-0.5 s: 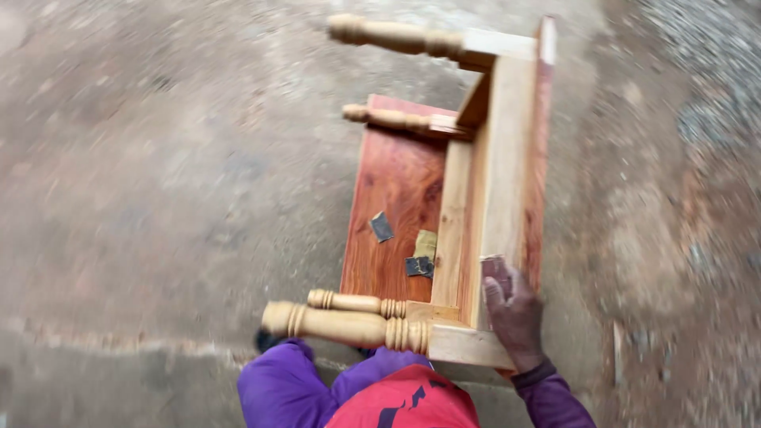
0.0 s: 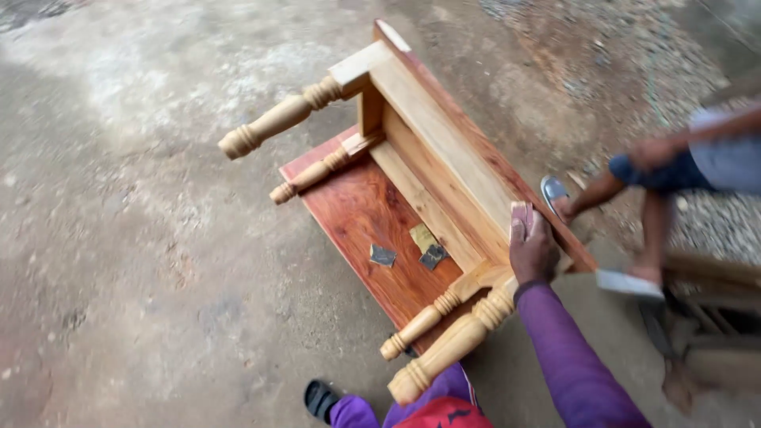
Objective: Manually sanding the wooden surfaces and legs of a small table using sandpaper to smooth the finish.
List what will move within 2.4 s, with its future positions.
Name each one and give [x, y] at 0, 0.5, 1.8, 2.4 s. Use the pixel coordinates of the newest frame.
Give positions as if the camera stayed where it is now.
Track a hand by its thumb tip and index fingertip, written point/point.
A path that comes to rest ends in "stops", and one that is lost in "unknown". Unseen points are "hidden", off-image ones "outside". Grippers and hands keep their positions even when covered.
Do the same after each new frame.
folded reddish sandpaper piece: [521, 215] [504, 243] [453, 186] [476, 217]
right hand: [516, 215]/[534, 204] [504, 246]/[525, 238] [438, 184]/[456, 190] [461, 212]/[484, 232]

